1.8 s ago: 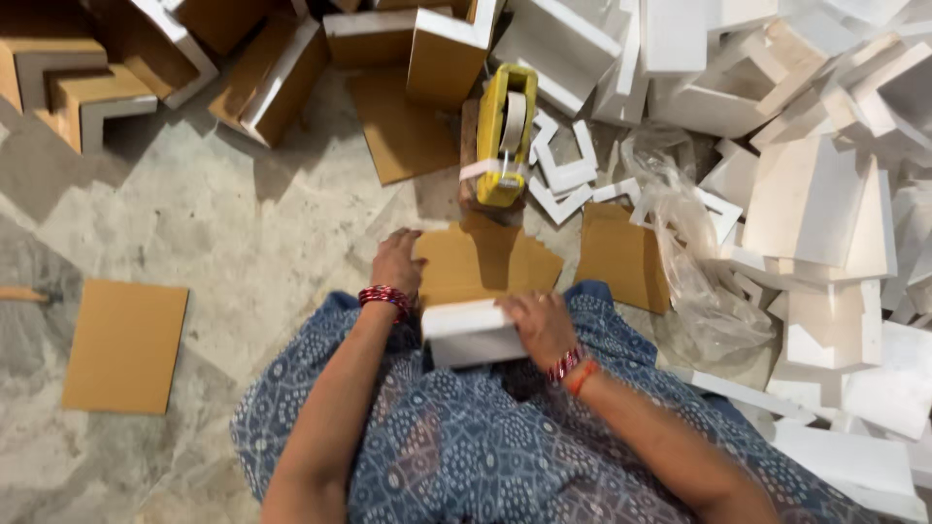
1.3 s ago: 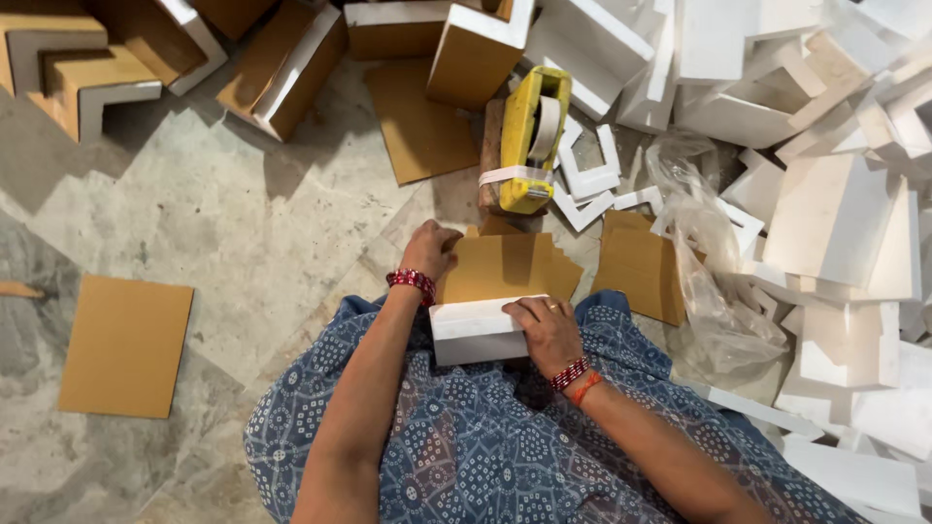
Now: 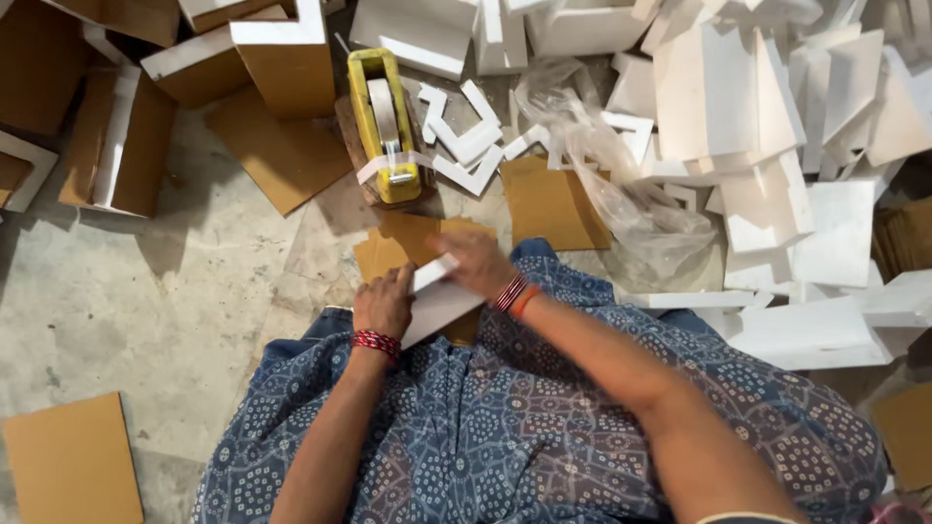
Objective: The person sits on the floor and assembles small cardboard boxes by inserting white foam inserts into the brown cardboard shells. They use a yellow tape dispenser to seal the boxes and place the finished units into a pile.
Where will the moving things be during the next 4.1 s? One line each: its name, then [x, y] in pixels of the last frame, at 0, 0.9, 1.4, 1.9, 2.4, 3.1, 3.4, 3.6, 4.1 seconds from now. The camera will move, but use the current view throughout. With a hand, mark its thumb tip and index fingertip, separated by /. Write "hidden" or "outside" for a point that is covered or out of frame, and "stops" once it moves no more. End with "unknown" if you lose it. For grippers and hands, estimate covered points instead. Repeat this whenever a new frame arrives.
white L-shaped foam piece: [435, 298] [443, 281] [435, 268] [444, 261] [428, 263] [399, 270] [397, 270] [396, 264] [405, 259]
brown cardboard sheet: [419, 294] [446, 322] hidden hidden hidden hidden hidden hidden hidden
small brown cardboard sheet: [553, 205] [566, 227] [430, 324] [425, 322] [439, 297] [413, 302] stops
left hand: [410, 296]/[410, 267] [411, 284]/[411, 259] [417, 284]/[414, 257] [420, 298]/[419, 261] [404, 282]/[407, 264] [421, 278]/[414, 258] [418, 276]/[415, 253] stops
right hand: [447, 271]/[435, 249] [580, 220]/[575, 189] [446, 305]/[441, 301] [423, 297]/[411, 284] [463, 262]/[436, 225] [435, 182]/[437, 179] [402, 173]/[418, 178] [443, 221]/[441, 226] [453, 260]/[464, 251]

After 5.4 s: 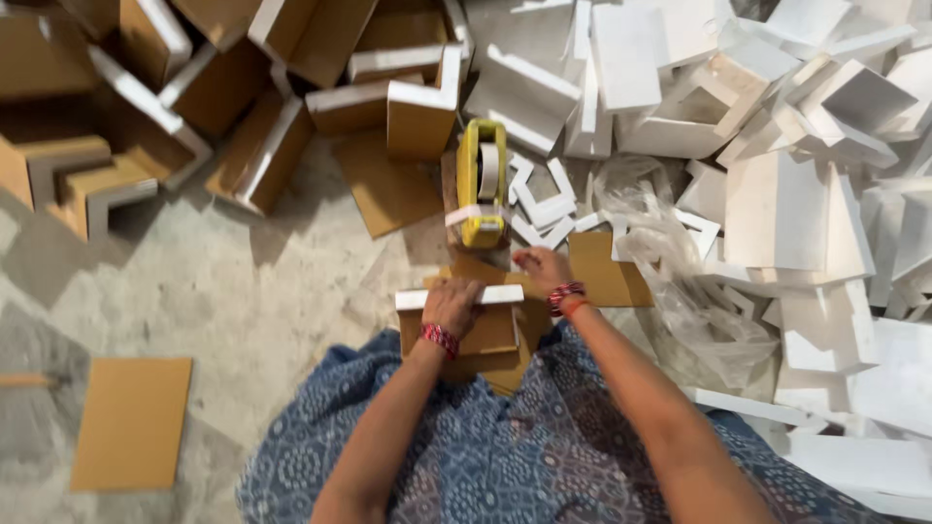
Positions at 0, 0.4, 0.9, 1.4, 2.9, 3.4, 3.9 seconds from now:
white L-shaped foam piece: [463, 297] [464, 295] [517, 303] [523, 299] [512, 319] [485, 301] [458, 274]
small brown cardboard sheet: [469, 330] [468, 329] [516, 339] [526, 332] [488, 358] [479, 344] [459, 291]
left hand: [483, 307]/[483, 289] [429, 309]/[425, 290] [482, 314]/[477, 286] [469, 310]/[472, 282] [463, 325]/[467, 300] [463, 310]/[459, 290] [441, 293]/[431, 275]
right hand: [512, 268]/[516, 261] [516, 290]/[507, 276] [497, 215]/[506, 226] [486, 332]/[484, 335] [478, 289]/[483, 293] [485, 297]/[486, 296] [479, 300]/[503, 294]

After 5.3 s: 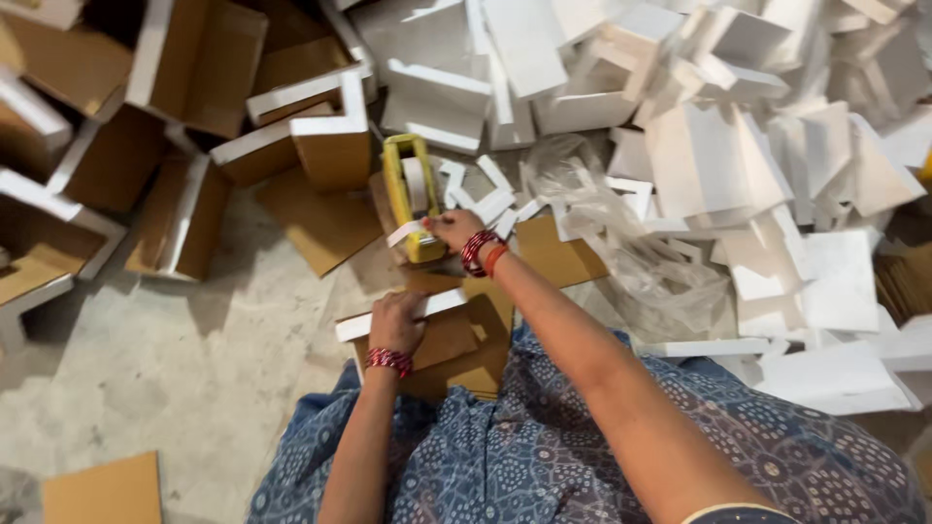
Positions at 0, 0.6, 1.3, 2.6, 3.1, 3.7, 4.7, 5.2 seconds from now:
white L-shaped foam piece: [408, 313] [410, 284] [413, 307] [436, 295] [468, 289] [479, 286] [477, 291] [488, 283]
small brown cardboard sheet: [427, 342] [429, 315] [432, 335] [444, 330] [475, 323] [476, 326] [486, 324] [484, 319]
left hand: [420, 316]/[427, 294] [424, 292]/[430, 273] [430, 316]/[431, 291] [387, 310]/[381, 290] [419, 315]/[420, 288] [432, 318]/[433, 287] [455, 308]/[441, 292] [448, 304]/[436, 292]
right hand: [425, 221]/[436, 231] [474, 302]/[473, 303] [474, 272]/[471, 267] [490, 299]/[477, 273] [526, 282]/[506, 265] [453, 279]/[457, 285] [467, 274]/[470, 271] [446, 275]/[451, 278]

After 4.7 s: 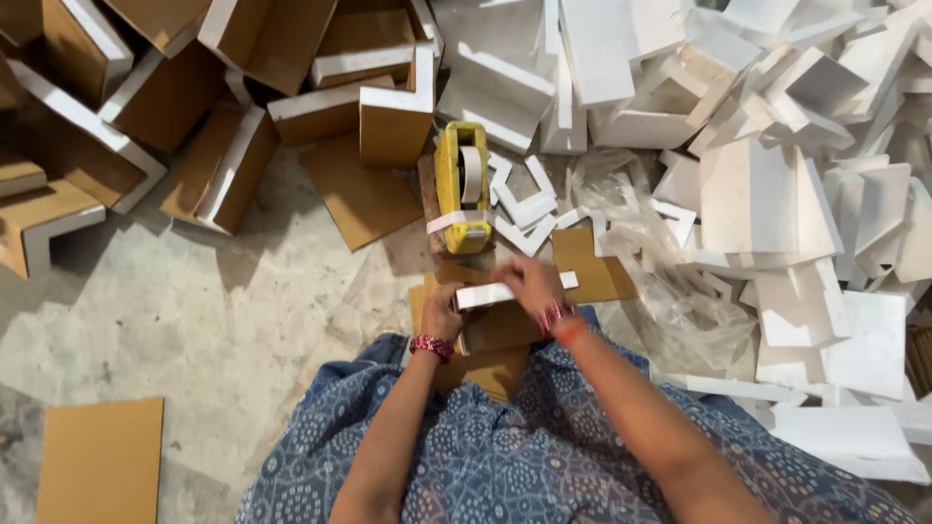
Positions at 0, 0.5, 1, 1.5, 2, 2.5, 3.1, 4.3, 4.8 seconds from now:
white L-shaped foam piece: [502, 293] [511, 286] [520, 292] [432, 298] hidden hidden hidden hidden hidden
white L-shaped foam piece: [765, 199] [765, 199] [765, 199] [765, 199] [765, 199] [732, 222] [543, 351] [584, 306] [567, 322]
left hand: [478, 305]/[466, 287] [471, 300]/[461, 286] [480, 308]/[470, 288] [423, 352]/[416, 344] [416, 353]/[422, 291] [419, 353]/[434, 290] [435, 343]/[422, 278] [442, 316]/[455, 285] [434, 331]/[432, 285]
right hand: [497, 274]/[500, 272] [469, 271]/[472, 275] [492, 283]/[485, 281] [490, 299]/[480, 289] [713, 257]/[759, 237] [696, 269]/[737, 253] [562, 331]/[569, 309] [617, 296]/[613, 264] [577, 316]/[579, 293]

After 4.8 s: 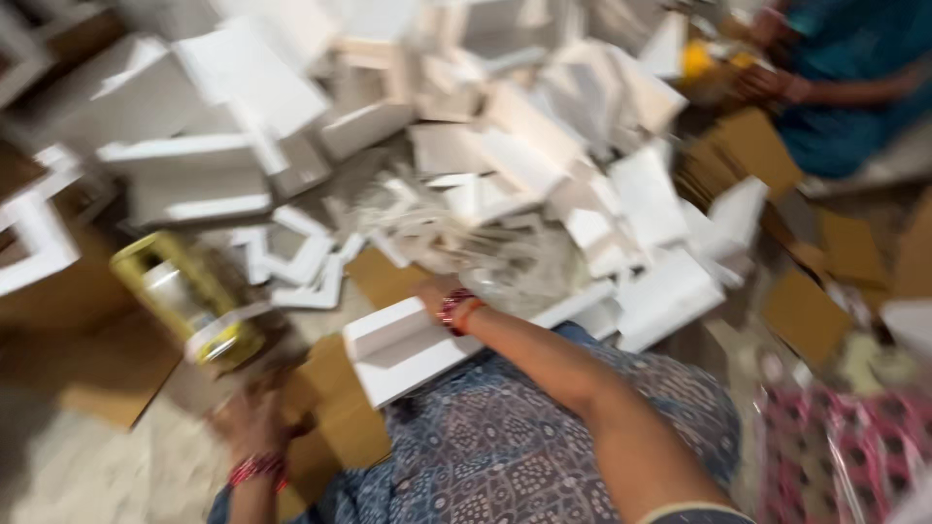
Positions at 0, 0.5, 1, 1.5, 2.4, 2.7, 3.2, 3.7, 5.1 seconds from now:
white L-shaped foam piece: [412, 346] [358, 437] [290, 460] [269, 451] [290, 394] [298, 402] [301, 386] [270, 407] [256, 405]
brown cardboard sheet: [329, 412] [295, 378] [294, 375] [278, 374] [330, 421] [336, 433] hidden hidden hidden
small brown cardboard sheet: [382, 277] [382, 277] [382, 277] [382, 277] [408, 270] [390, 258] [328, 425] [311, 431] [311, 412]
left hand: [309, 421]/[281, 379] [253, 382]/[234, 370] [256, 370]/[253, 351] [268, 377]/[270, 368] [284, 401]/[274, 371] [291, 402]/[280, 370] [309, 383]/[307, 356] [288, 395]/[283, 378] [287, 374]/[288, 361]
right hand: [438, 320]/[429, 298] [358, 378]/[344, 377] [371, 393]/[349, 392] [336, 360]/[296, 345] [402, 232]/[394, 227] [421, 229]/[413, 226] [322, 408]/[309, 395] [310, 391]/[298, 386] [351, 341]/[321, 328]

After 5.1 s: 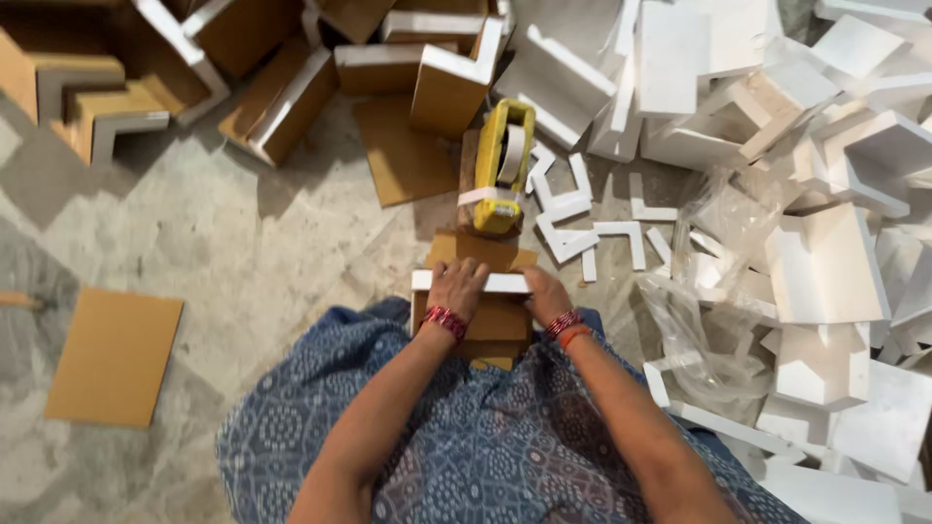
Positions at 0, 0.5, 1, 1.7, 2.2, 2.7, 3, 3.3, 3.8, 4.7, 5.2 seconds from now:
white L-shaped foam piece: [473, 282] [446, 270] [447, 266] [448, 280] [449, 280] [444, 284] [458, 286] [493, 281] [505, 285] [534, 288] [527, 287]
small brown cardboard sheet: [481, 319] [452, 306] [440, 301] [449, 317] [449, 317] [447, 319] [470, 319] [485, 319] [500, 324] [532, 323] [503, 317]
left hand: [475, 279]/[483, 272] [484, 286]/[489, 265] [482, 276]/[490, 259] [494, 297]/[489, 267] [491, 293]/[488, 268] [487, 301]/[488, 258] [486, 291]/[491, 261] [442, 285]/[448, 262] [459, 294]/[462, 269] [474, 292]/[490, 262] [478, 285]/[479, 269]
right hand: [523, 296]/[515, 269] [524, 231]/[532, 221] [521, 289]/[518, 288] [503, 295]/[517, 289] [497, 237]/[503, 240] [488, 263]/[497, 265] [513, 289]/[509, 267] [536, 302]/[533, 272] [484, 195]/[495, 209] [493, 308]/[490, 302] [508, 306]/[509, 319]

